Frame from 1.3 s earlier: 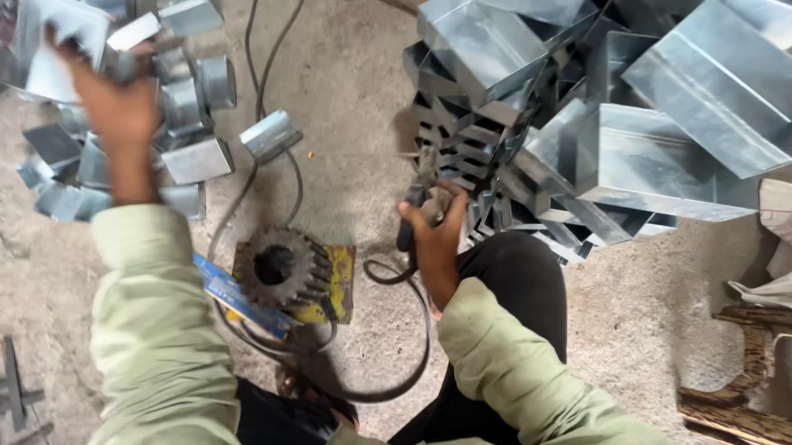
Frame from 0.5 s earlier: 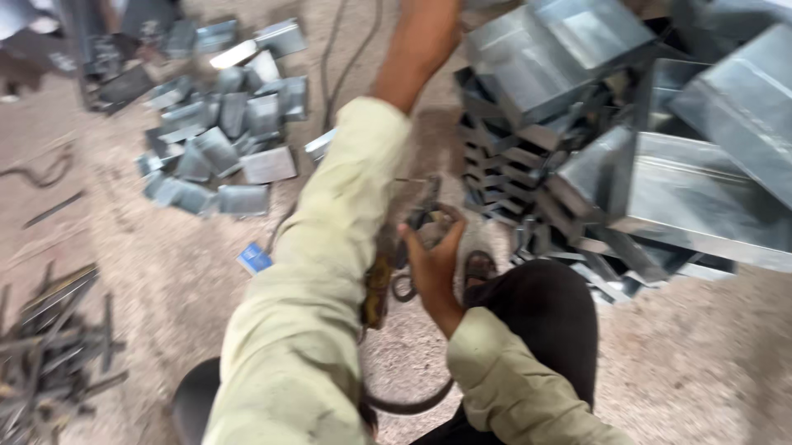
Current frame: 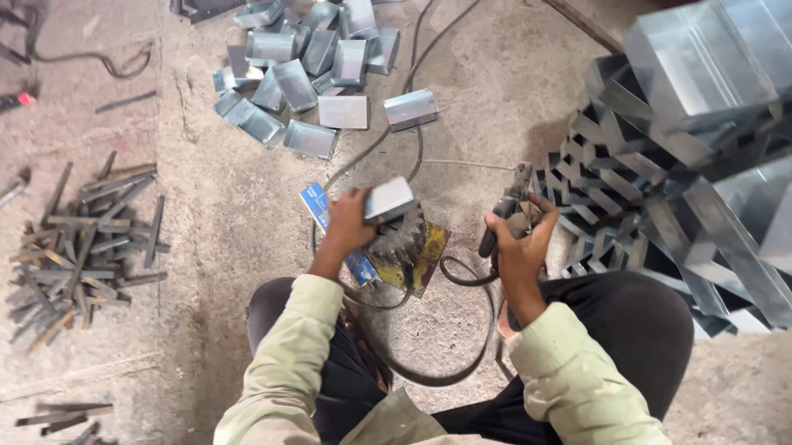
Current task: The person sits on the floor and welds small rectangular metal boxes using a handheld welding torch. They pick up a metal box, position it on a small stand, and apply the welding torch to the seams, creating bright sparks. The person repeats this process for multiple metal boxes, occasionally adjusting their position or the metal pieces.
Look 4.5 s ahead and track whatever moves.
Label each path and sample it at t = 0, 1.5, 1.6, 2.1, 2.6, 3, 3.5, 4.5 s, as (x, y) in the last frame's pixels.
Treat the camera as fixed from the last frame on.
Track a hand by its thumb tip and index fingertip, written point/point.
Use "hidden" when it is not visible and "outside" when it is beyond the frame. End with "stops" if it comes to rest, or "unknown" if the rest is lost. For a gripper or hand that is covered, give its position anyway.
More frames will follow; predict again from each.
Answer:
welding electrode holder with cable: (510, 216) (471, 222) (470, 223) (472, 219) (473, 216) (428, 228) (418, 227) (476, 200)
small galvanized metal box: (387, 199) (336, 197) stops
left hand: (380, 219)/(370, 184) (305, 153)/(301, 144) (306, 154)/(301, 145) (309, 155)/(301, 145) (301, 155)/(294, 146) (271, 159)/(267, 150) (264, 163)/(261, 152) (292, 160)/(273, 146)
right hand: (489, 216)/(531, 196) (455, 239)/(478, 198) (455, 240)/(477, 198) (455, 239)/(473, 201) (461, 234)/(487, 194) (415, 247)/(431, 205) (405, 247)/(419, 205) (452, 220)/(489, 178)

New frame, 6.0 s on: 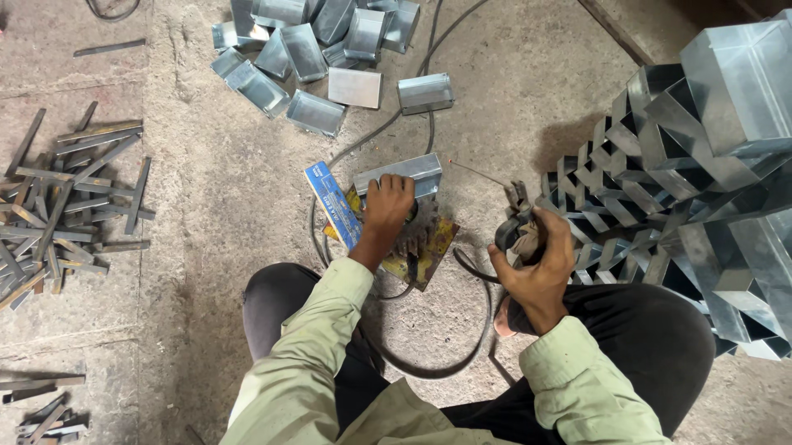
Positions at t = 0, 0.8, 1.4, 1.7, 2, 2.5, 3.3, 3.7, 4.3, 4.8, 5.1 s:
welding electrode holder with cable: (520, 227) (501, 222) (499, 221) (502, 218) (504, 219) (448, 233) (437, 230) (464, 225) (566, 236) (529, 233) (530, 238)
small galvanized metal box: (400, 178) (396, 179) (398, 178) (399, 177) (404, 176) (413, 175) (417, 173) (419, 176) (353, 82) (325, 15) (325, 15)
small galvanized metal box: (736, 87) (736, 87) (736, 87) (736, 87) (736, 87) (736, 87) (736, 87) (736, 87) (736, 87) (736, 87) (701, 85)
left hand: (401, 194)/(401, 180) (409, 203)/(403, 190) (405, 209)/(400, 181) (413, 209)/(409, 186) (410, 202)/(405, 175) (420, 210)/(414, 182) (434, 217)/(421, 186) (430, 208)/(420, 185) (336, 85)/(322, 79) (686, 118)/(741, 108) (657, 103)/(673, 93)
right hand: (495, 243)/(538, 208) (479, 241)/(514, 206) (478, 239)/(511, 202) (478, 239)/(508, 202) (484, 236)/(515, 202) (431, 255)/(455, 213) (423, 254)/(445, 213) (444, 247)/(477, 206) (546, 232)/(597, 219) (511, 217)/(534, 208) (505, 228)/(543, 222)

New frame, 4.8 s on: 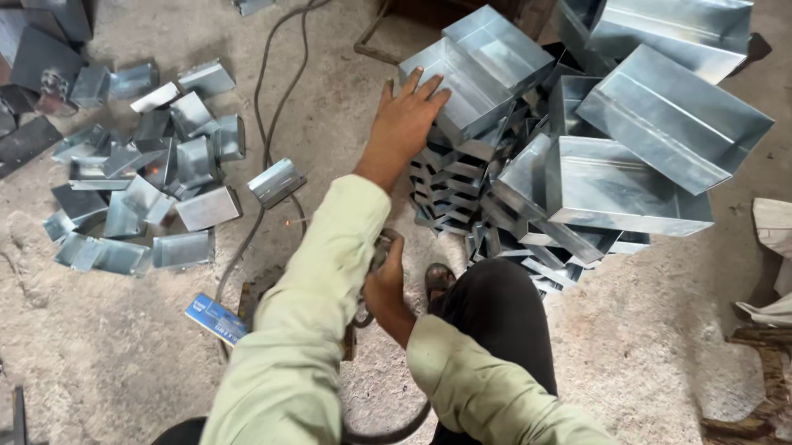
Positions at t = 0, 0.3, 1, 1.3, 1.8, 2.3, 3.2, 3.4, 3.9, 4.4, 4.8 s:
welding electrode holder with cable: (381, 253) (384, 257) (369, 249) (338, 267) (334, 266) (332, 268) (318, 270) (291, 296) (283, 298) (282, 297) (293, 295)
small galvanized metal box: (453, 84) (419, 83) (284, 278) (273, 275) (260, 282) (266, 277) (273, 273) (283, 264) stops
left hand: (424, 111)/(448, 87) (397, 111)/(402, 99) (292, 290)/(276, 260) (281, 293)/(257, 266) (295, 303)/(289, 296) (304, 303)/(296, 293) (313, 296)/(298, 287) (320, 296)/(307, 287) (334, 295)/(303, 269) (326, 292)/(302, 277) (324, 294)/(298, 279)
right hand: (356, 251)/(376, 230) (357, 261)/(388, 237) (354, 260)/(378, 227) (329, 288)/(336, 247) (330, 286)/(327, 251) (328, 290)/(329, 249) (311, 295)/(314, 249) (291, 319)/(284, 276) (284, 323)/(275, 279) (284, 320)/(274, 281) (289, 315)/(283, 272)

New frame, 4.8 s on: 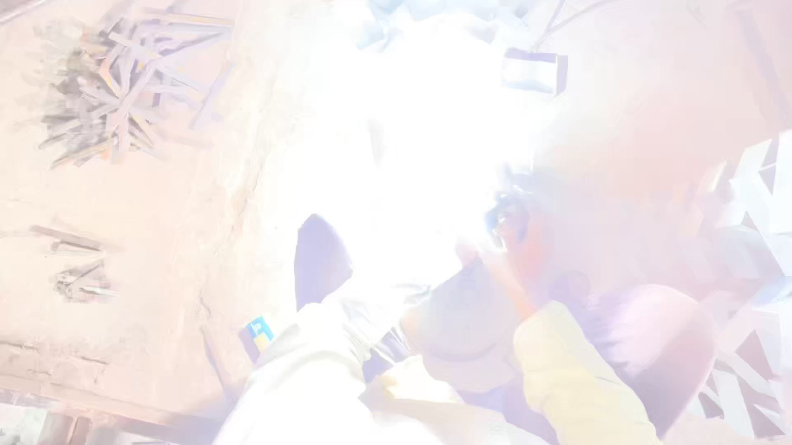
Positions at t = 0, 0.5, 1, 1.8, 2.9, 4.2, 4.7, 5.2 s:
welding electrode holder with cable: (507, 216) (576, 223) (587, 229) (580, 240) (574, 236) (592, 233) (500, 212) (489, 210)
small galvanized metal box: (484, 171) (484, 176) (456, 169) (462, 158) (468, 158) (470, 160) (478, 158) (472, 153)
left hand: (491, 228)/(485, 195) (467, 184)/(480, 155) (464, 177)/(455, 136) (454, 173)/(458, 162) (453, 190)/(463, 161) (464, 194)/(465, 160) (483, 204)/(481, 166) (484, 208)/(483, 168)
right hand: (482, 226)/(525, 193) (542, 226)/(608, 208) (553, 231)/(617, 216) (546, 247)/(607, 224) (541, 246)/(596, 221) (554, 239)/(621, 216) (476, 229)/(515, 194) (467, 221)/(497, 191)

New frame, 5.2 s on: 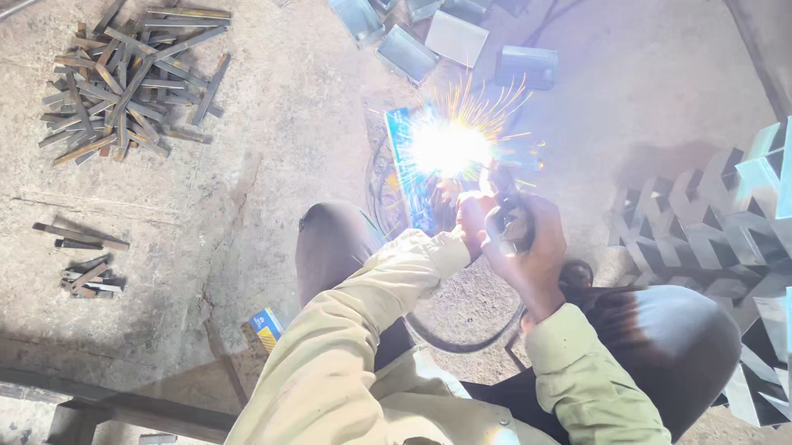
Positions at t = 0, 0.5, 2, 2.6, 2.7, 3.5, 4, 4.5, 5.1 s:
welding electrode holder with cable: (509, 216) (513, 214) (635, 237) (612, 270) (627, 266) (582, 233) (582, 223) stops
small galvanized metal box: (488, 156) (489, 155) outside hidden hidden hidden hidden hidden hidden
small galvanized metal box: hidden hidden outside outside (705, 108) (488, 173) (495, 170) stops
left hand: (499, 211)/(498, 170) (500, 212)/(499, 170) outside (753, 136)/outside (606, 126)/(648, 71) (472, 188)/(481, 143) (421, 95)/(419, 86) (416, 89)/(417, 83) (419, 88)/(421, 81)
right hand: (486, 227)/(517, 197) (490, 231)/(526, 196) (618, 243)/(654, 247) (617, 256)/(647, 262) (621, 251)/(646, 259) (550, 242)/(603, 214) (547, 232)/(600, 201) (550, 232)/(586, 206) (549, 237)/(591, 208)

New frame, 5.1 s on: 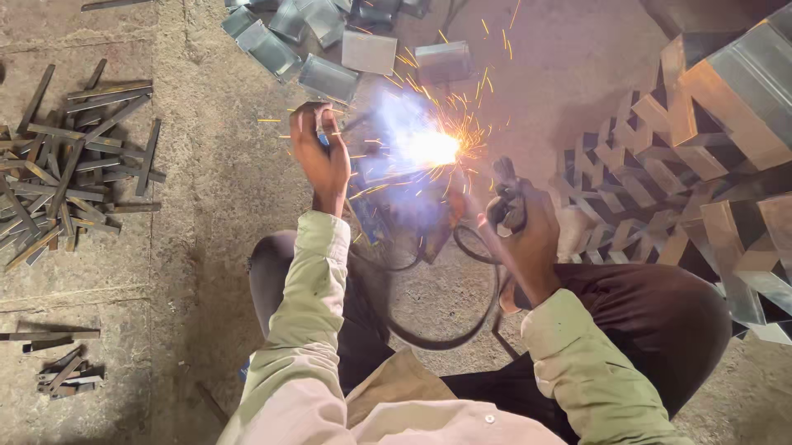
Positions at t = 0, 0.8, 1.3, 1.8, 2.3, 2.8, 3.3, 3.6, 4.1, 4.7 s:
welding electrode holder with cable: (507, 201) (473, 204) (440, 202) (438, 204) (489, 190) (535, 190) (540, 199) (534, 195) (508, 180) (502, 182)
small galvanized metal box: (408, 164) (408, 164) (408, 164) (408, 164) (408, 164) (406, 150) (418, 185) (415, 148) (406, 138) (406, 142)
left hand: (326, 111)/(327, 104) (278, 117)/(278, 109) (263, 120)/(262, 113) (264, 119)/(268, 109) (313, 121)/(302, 108) (411, 174)/(419, 155) (397, 172)/(398, 161) (404, 156)/(407, 151) (408, 164)/(407, 141) (411, 168)/(407, 141)
right hand: (484, 220)/(512, 183) (446, 220)/(489, 183) (419, 222)/(452, 181) (419, 224)/(446, 183) (460, 201)/(508, 170) (501, 199)/(557, 171) (509, 203)/(567, 180) (502, 202)/(558, 177) (475, 197)/(526, 163) (470, 198)/(518, 163)

